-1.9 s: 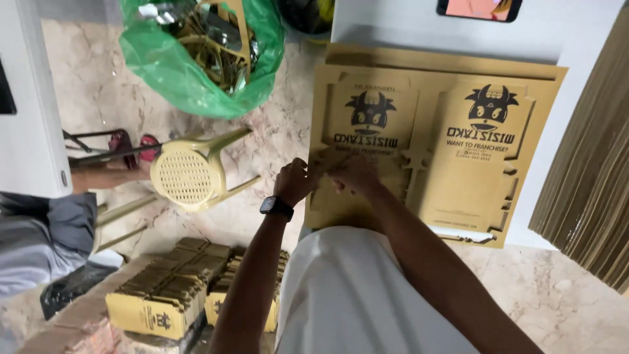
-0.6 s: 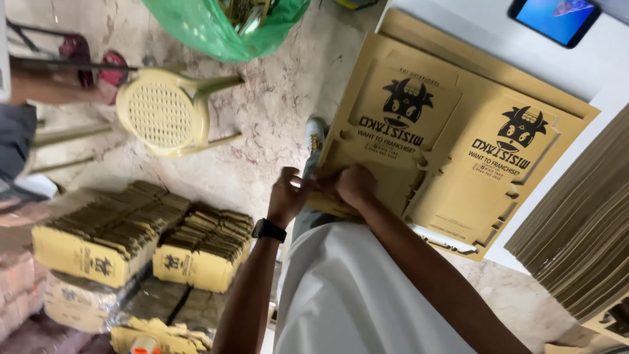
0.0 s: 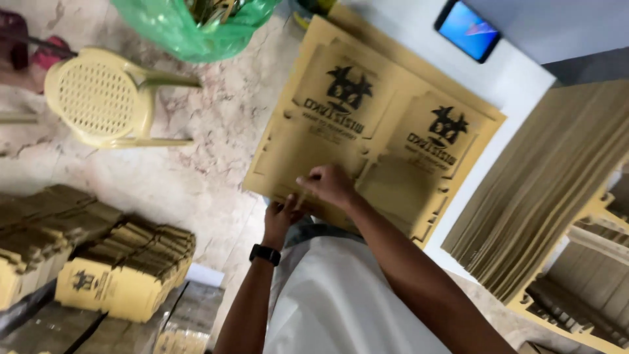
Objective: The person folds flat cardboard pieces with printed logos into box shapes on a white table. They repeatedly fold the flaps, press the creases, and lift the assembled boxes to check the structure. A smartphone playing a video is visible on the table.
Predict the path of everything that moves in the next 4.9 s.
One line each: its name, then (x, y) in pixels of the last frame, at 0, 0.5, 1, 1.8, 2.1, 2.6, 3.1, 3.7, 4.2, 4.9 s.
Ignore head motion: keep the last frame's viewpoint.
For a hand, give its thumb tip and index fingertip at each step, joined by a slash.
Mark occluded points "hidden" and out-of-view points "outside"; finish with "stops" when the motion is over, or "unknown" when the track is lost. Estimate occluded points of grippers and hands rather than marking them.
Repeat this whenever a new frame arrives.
left hand: (297, 192)/(293, 195) (290, 196)/(288, 200) (288, 199)/(287, 203) (291, 196)/(282, 201) (277, 183)/(267, 191) (268, 189)/(258, 191) (260, 172)/(246, 164) (263, 165)/(256, 165) (261, 168)/(249, 170) (262, 174)/(251, 177)
right hand: (298, 178)/(308, 188) (299, 201)/(315, 208) (299, 195)/(310, 200) (299, 197)/(310, 200) (277, 184)/(291, 194) (267, 175)/(282, 188) (262, 168)/(278, 180) (265, 169)/(281, 174) (279, 168)/(281, 175) (280, 189)/(283, 187)

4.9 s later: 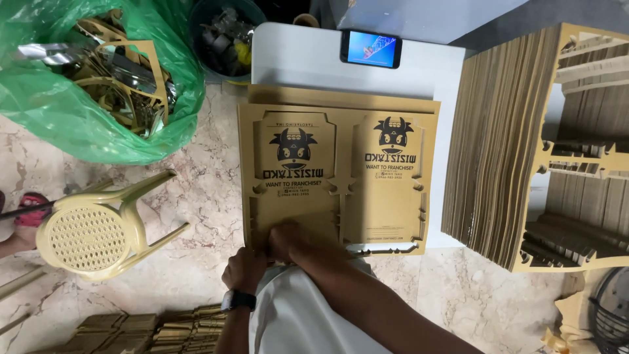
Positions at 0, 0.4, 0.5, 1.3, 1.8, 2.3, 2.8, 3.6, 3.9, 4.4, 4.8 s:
bunch of printed cardboard box cutouts: (295, 187) (295, 185) (296, 185) (293, 186) (294, 186) (295, 189) (297, 187) (312, 189) (316, 183) stops
left hand: (258, 254)/(250, 257) (263, 253)/(258, 263) (262, 254)/(255, 265) (267, 260)/(258, 262) (264, 250)/(258, 259) (285, 259)/(272, 255) (258, 253)/(248, 253) (329, 249)/(339, 191) (340, 248)/(335, 187) (347, 246)/(337, 186) (339, 246)/(335, 188)
right hand: (280, 253)/(282, 250) (280, 244)/(282, 238) (278, 243)/(279, 241) (276, 246)/(279, 236) (278, 238)/(284, 226) (280, 230)/(272, 245) (287, 237)/(296, 236) (342, 246)/(327, 255) (348, 247)/(330, 259) (349, 243)/(334, 249) (348, 244)/(337, 260)

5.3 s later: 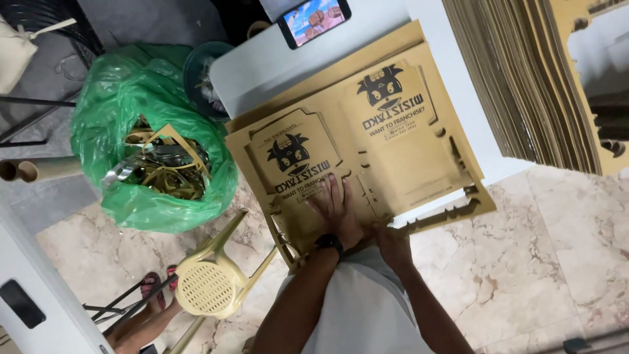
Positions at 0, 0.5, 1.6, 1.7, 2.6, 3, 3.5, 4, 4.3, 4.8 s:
left hand: (346, 193)/(348, 177) (362, 223)/(345, 179) (346, 195)/(345, 185) (345, 195)/(344, 184) (279, 217)/(271, 196) (284, 216)/(269, 185) (279, 214)/(270, 189) (277, 215)/(273, 192) (275, 213)/(273, 197) (268, 212)/(270, 193)
right hand: (376, 230)/(376, 226) (378, 224)/(380, 235) (386, 227)/(392, 248) (385, 230)/(390, 245) (380, 226)/(380, 241) (381, 223)/(379, 235) (383, 224)/(382, 241) (395, 257)/(390, 254) (433, 249)/(429, 236) (455, 157)/(444, 114)

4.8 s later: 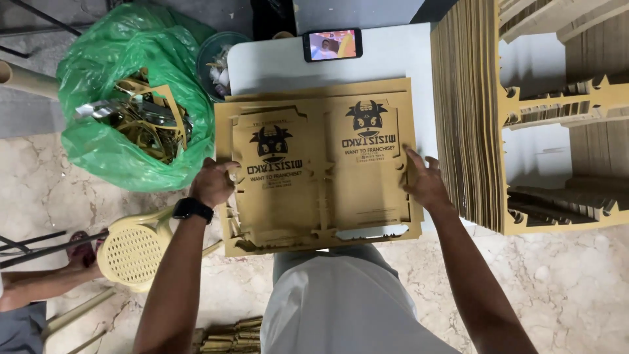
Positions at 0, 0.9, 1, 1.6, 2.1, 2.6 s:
bunch of die-cut cardboard waste frames: (319, 172) (325, 168) (324, 170) (312, 127) (327, 155) (330, 168)
left hand: (232, 182)/(240, 167) (239, 186)/(244, 169) (238, 184)/(241, 167) (184, 144)/(196, 109) (223, 164)/(233, 144) (244, 172)/(252, 154)
right hand: (404, 188)/(406, 150) (412, 171)/(402, 149) (415, 172)/(402, 150) (469, 118)/(450, 97) (441, 162)/(423, 143) (422, 174)/(415, 156)

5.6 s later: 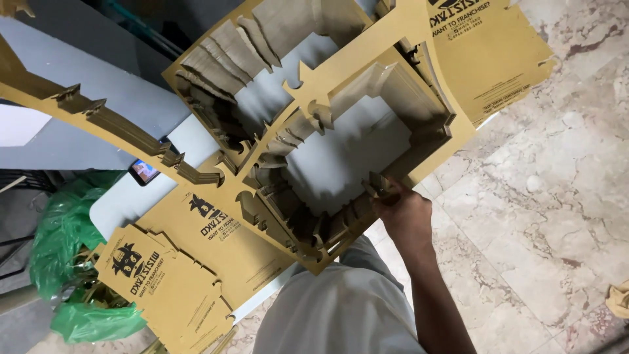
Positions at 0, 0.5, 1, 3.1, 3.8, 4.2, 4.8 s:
bunch of die-cut cardboard waste frames: (300, 103) (304, 105) (318, 112) (339, 94) stops
bunch of printed cardboard box cutouts: (165, 291) (165, 291) (165, 291) (176, 283) (184, 280) (195, 284) (183, 294)
right hand: (375, 202)/(388, 177) (372, 202)/(387, 178) (375, 208)/(389, 183) (384, 258)/(393, 244) (214, 287)/(219, 262) (224, 306)/(228, 280) (211, 312)/(220, 292)

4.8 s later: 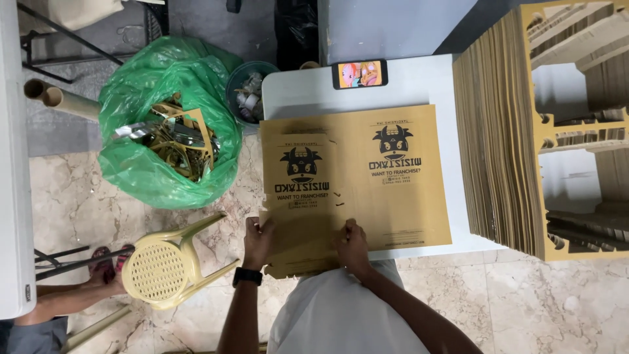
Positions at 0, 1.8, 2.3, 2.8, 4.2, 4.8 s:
bunch of printed cardboard box cutouts: (303, 205) hidden outside hidden hidden hidden
left hand: (274, 220)/(265, 221) (577, 234)/(576, 226) (470, 262)/(470, 255) (296, 254)/(277, 244) (278, 244)/(274, 243) (279, 246)/(274, 242)

